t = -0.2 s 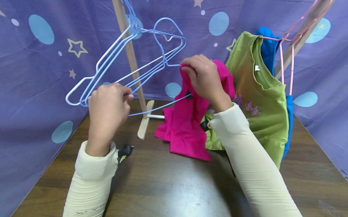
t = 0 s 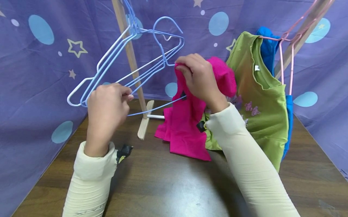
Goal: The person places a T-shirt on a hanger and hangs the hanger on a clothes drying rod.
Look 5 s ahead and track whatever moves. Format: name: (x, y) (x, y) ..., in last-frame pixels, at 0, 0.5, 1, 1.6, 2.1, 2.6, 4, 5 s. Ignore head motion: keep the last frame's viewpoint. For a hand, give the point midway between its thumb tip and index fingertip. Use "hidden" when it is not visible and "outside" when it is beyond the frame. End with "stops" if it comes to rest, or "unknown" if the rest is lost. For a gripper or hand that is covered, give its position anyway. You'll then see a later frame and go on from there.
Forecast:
pink T-shirt: (189, 112) (187, 108) (188, 108) (188, 108) (190, 108) (190, 108) (187, 111) (176, 105)
light blue wire hanger: (167, 78) (169, 78) (175, 77) (179, 75) (180, 74) (180, 72) (196, 68) (207, 70)
left hand: (127, 95) (129, 95) (133, 88) (169, 105) (178, 106) (177, 108) (170, 108) (149, 95)
right hand: (172, 64) (167, 65) (176, 63) (180, 61) (180, 62) (181, 62) (198, 60) (209, 69)

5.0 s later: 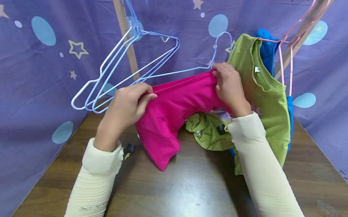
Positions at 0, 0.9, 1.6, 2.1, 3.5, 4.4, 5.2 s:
pink T-shirt: (177, 105) (171, 109) (167, 111) (168, 113) (171, 113) (178, 109) (179, 107)
light blue wire hanger: (208, 71) (207, 81) (204, 86) (200, 85) (207, 84) (208, 82) (212, 80)
left hand: (150, 96) (143, 97) (142, 99) (151, 99) (145, 94) (156, 87) (147, 84)
right hand: (210, 71) (207, 83) (204, 89) (200, 86) (207, 83) (208, 81) (213, 79)

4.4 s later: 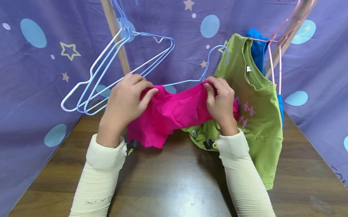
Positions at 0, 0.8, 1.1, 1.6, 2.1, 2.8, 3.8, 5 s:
pink T-shirt: (171, 110) (172, 108) (174, 109) (174, 106) (175, 107) (176, 109) (169, 107) (166, 98)
light blue wire hanger: (200, 83) (204, 81) (199, 81) (207, 79) (205, 80) (198, 82) (180, 76) (152, 58)
left hand: (149, 89) (139, 85) (147, 86) (141, 80) (144, 78) (152, 81) (138, 77) (113, 68)
right hand: (201, 81) (206, 79) (202, 80) (207, 77) (206, 78) (199, 81) (196, 81) (220, 80)

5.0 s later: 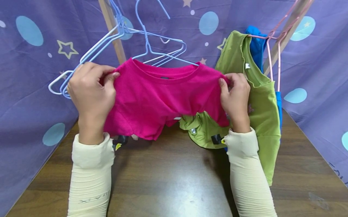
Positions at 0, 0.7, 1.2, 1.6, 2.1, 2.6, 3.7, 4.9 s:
pink T-shirt: (165, 96) (162, 96) (163, 97) (159, 97) (159, 99) (164, 103) (168, 107) (170, 110)
light blue wire hanger: (150, 55) (145, 54) (151, 56) (144, 55) (147, 58) (164, 63) (185, 70) (188, 72)
left hand: (110, 67) (108, 69) (113, 70) (104, 68) (109, 70) (125, 72) (137, 79) (139, 81)
right hand: (219, 78) (219, 74) (209, 78) (219, 79) (220, 80) (202, 75) (202, 78) (205, 76)

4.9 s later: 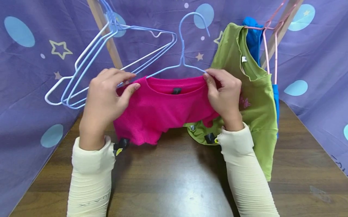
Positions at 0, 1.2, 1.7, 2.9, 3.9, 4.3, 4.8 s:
pink T-shirt: (166, 108) (165, 113) (164, 114) (165, 115) (167, 120) (166, 120) (166, 117)
light blue wire hanger: (182, 68) (166, 77) (167, 78) (172, 77) (179, 84) (178, 83) (173, 76)
left hand: (133, 79) (145, 82) (145, 82) (149, 83) (157, 91) (159, 93) (155, 89)
right hand: (200, 72) (187, 81) (186, 79) (164, 86) (175, 81) (175, 80) (169, 73)

